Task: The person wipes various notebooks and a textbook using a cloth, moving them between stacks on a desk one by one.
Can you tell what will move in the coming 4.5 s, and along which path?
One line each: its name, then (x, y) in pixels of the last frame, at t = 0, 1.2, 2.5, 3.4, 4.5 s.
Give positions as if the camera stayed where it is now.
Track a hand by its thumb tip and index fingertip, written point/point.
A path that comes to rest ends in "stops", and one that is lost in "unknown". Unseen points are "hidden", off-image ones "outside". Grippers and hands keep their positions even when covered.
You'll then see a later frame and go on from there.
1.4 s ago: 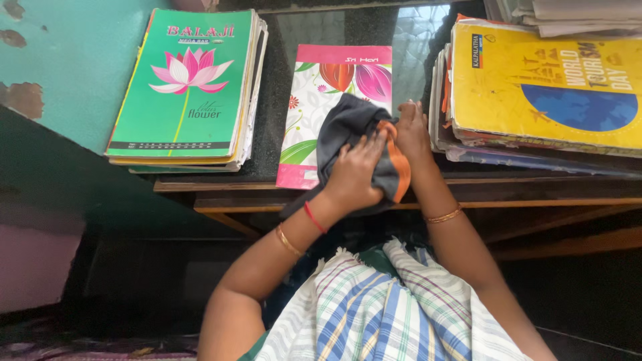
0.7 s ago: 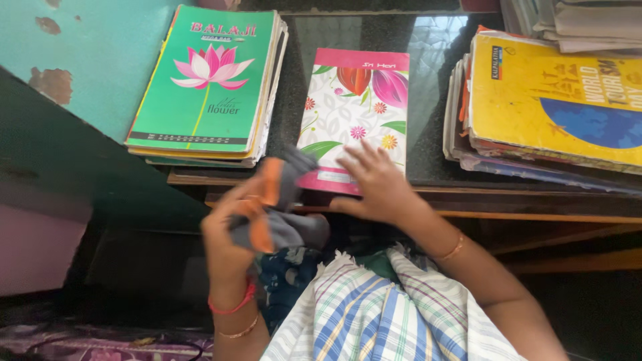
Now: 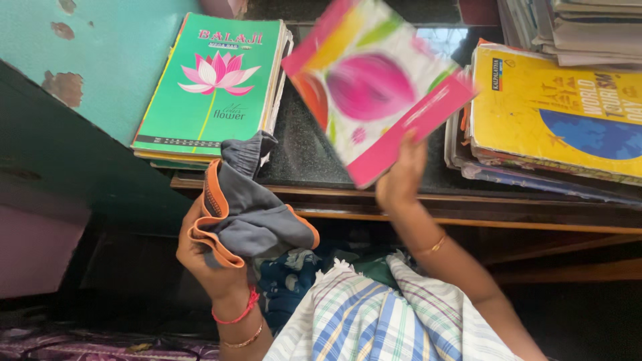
dark grey cloth with orange trim: (251, 206) (350, 148) (357, 140) (369, 188) (371, 149)
pink and white floral notebook: (376, 88) (339, 132) (345, 128) (339, 136) (344, 132)
left hand: (231, 216)/(211, 195) (381, 190)/(379, 135) (392, 134)/(400, 100) (393, 232)/(399, 180) (381, 142)/(391, 104)
right hand: (413, 127)/(411, 111) (391, 164)/(384, 146) (381, 170)/(391, 159) (385, 139)/(385, 115) (392, 145)/(387, 118)

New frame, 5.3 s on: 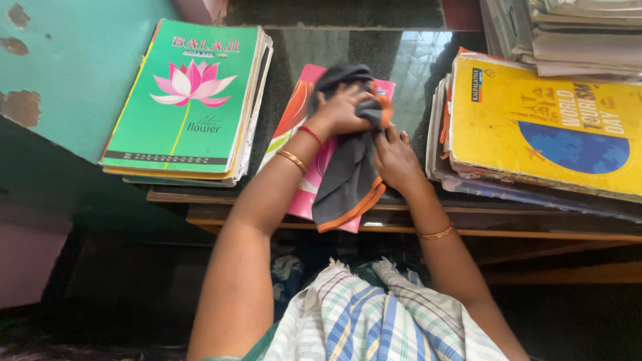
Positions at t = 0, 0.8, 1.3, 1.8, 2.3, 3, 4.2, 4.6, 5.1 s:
dark grey cloth with orange trim: (351, 145) (345, 192) (351, 206) (341, 59) (338, 131) (313, 106) (317, 178) (284, 184) (260, 194)
pink and white floral notebook: (326, 142) (326, 148) (324, 145) (325, 153) (329, 151) (331, 154) stops
left hand: (375, 127)/(375, 100) (361, 224)/(372, 180) (370, 217)/(380, 178) (339, 69)/(319, 29) (363, 167)/(370, 104) (348, 121)/(317, 77) (345, 219)/(337, 167) (312, 213)/(295, 171) (252, 201)/(244, 185)
right hand: (375, 149)/(378, 131) (375, 154)/(372, 122) (371, 146)/(371, 122) (370, 147)/(374, 122) (378, 148)/(377, 129) (375, 148)/(377, 125) (385, 143)/(380, 122) (384, 143)/(379, 122) (341, 218)/(313, 189)

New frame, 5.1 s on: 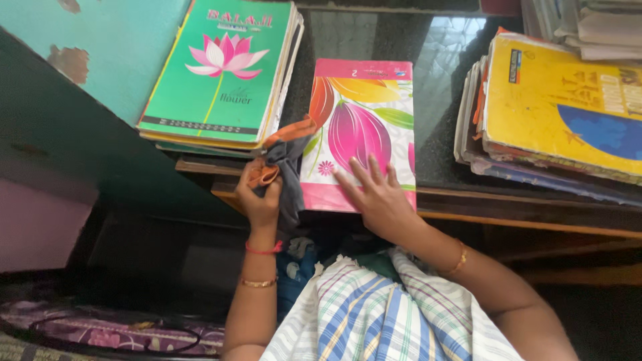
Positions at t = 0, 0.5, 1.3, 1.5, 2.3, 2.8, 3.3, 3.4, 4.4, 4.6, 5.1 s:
dark grey cloth with orange trim: (284, 170) (331, 154) (350, 133) (355, 133) (347, 133) (348, 133) (347, 152) (347, 152) (348, 149) (342, 157) (299, 177)
pink and white floral notebook: (361, 133) (446, 63) (267, 62) (254, 77) (223, 83) (225, 72) (219, 68) stops
yellow World Tourism Day notebook with blue and white back: (574, 105) (574, 105) (574, 105) (574, 105) (574, 105) (574, 105) (574, 105) (574, 105) (516, 123) (495, 127) (370, 120)
left hand: (276, 176)/(269, 161) (351, 176)/(340, 154) (367, 169)/(354, 148) (367, 178)/(345, 139) (367, 172)/(353, 156) (367, 180)/(349, 142) (364, 177)/(352, 160) (366, 177)/(353, 161) (370, 185)/(355, 157) (362, 184)/(354, 160) (308, 187)/(279, 178)
right hand: (361, 199)/(336, 168) (467, 111)/(468, 94) (295, 122)/(291, 112) (316, 111)/(295, 117) (271, 138)/(263, 152) (257, 124)/(272, 148) (499, 147)/(527, 125) (560, 166)/(601, 135) (620, 202)/(628, 182) (540, 179)/(518, 184) (361, 195)/(356, 177)

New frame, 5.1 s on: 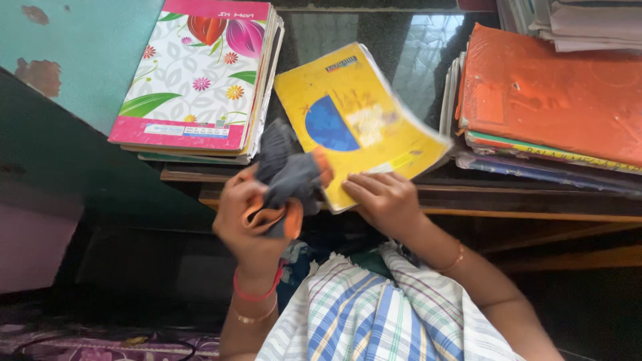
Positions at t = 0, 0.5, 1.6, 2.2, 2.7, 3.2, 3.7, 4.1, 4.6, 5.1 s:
dark grey cloth with orange trim: (286, 186) (359, 171) (383, 108) (378, 163) (371, 157) (333, 97) (377, 142) (339, 136) (374, 152) (364, 91)
left hand: (296, 195)/(266, 188) (377, 211)/(377, 176) (391, 129)/(390, 94) (392, 210)/(398, 166) (378, 189)/(376, 147) (372, 112)/(350, 79) (390, 181)/(395, 141) (379, 165)/(360, 127) (395, 190)/(390, 145) (391, 119)/(376, 84)
right hand: (352, 200)/(346, 183) (409, 165)/(399, 143) (411, 159)/(407, 146) (416, 160)/(413, 152) (417, 160)/(412, 148) (420, 160)/(413, 151) (419, 157)/(413, 149) (421, 159)/(414, 151) stops

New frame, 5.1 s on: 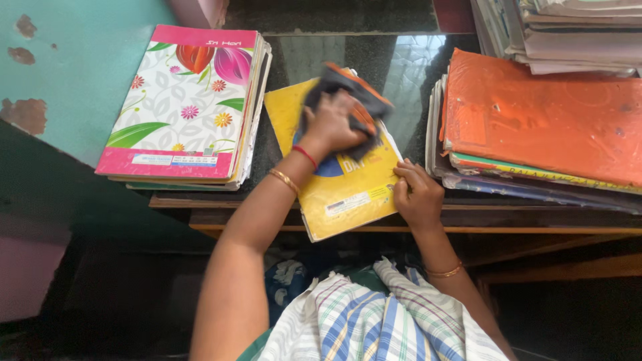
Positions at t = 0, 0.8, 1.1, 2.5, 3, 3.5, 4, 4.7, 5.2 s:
dark grey cloth with orange trim: (344, 108) (357, 184) (297, 197) (271, 202) (334, 185) (303, 125) (343, 109) (333, 179) (340, 183)
yellow World Tourism Day notebook with blue and white back: (336, 152) (329, 147) (327, 154) (328, 158) (322, 160) (318, 158) stops
left hand: (373, 136)/(357, 101) (367, 229)/(378, 188) (311, 233)/(304, 206) (286, 227)/(266, 206) (350, 239)/(352, 187) (348, 144)/(317, 108) (373, 132)/(357, 98) (353, 220)/(346, 177) (361, 225)/(352, 180)
right hand: (405, 176)/(399, 167) (403, 176)/(400, 170) (373, 195)/(379, 180) (334, 232)/(314, 250) (380, 196)/(377, 177) (376, 189)/(373, 168) (375, 187)/(372, 165) (373, 190)/(375, 170) (378, 189)/(377, 170)

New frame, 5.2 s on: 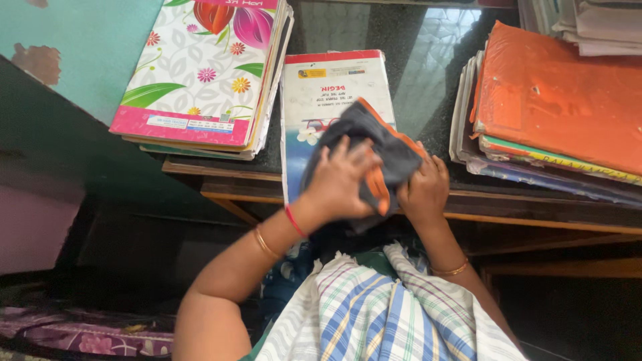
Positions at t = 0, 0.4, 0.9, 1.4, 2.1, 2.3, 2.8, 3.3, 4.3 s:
dark grey cloth with orange trim: (363, 160) (360, 135) (333, 88) (362, 111) (339, 157) (339, 159) (366, 142) (347, 94) (323, 154)
left hand: (381, 205)/(375, 158) (384, 177)/(375, 133) (375, 102)/(349, 69) (386, 150)/(380, 108) (360, 195)/(350, 153) (363, 200)/(354, 156) (388, 186)/(381, 142) (379, 118)/(360, 82) (344, 191)/(339, 156)

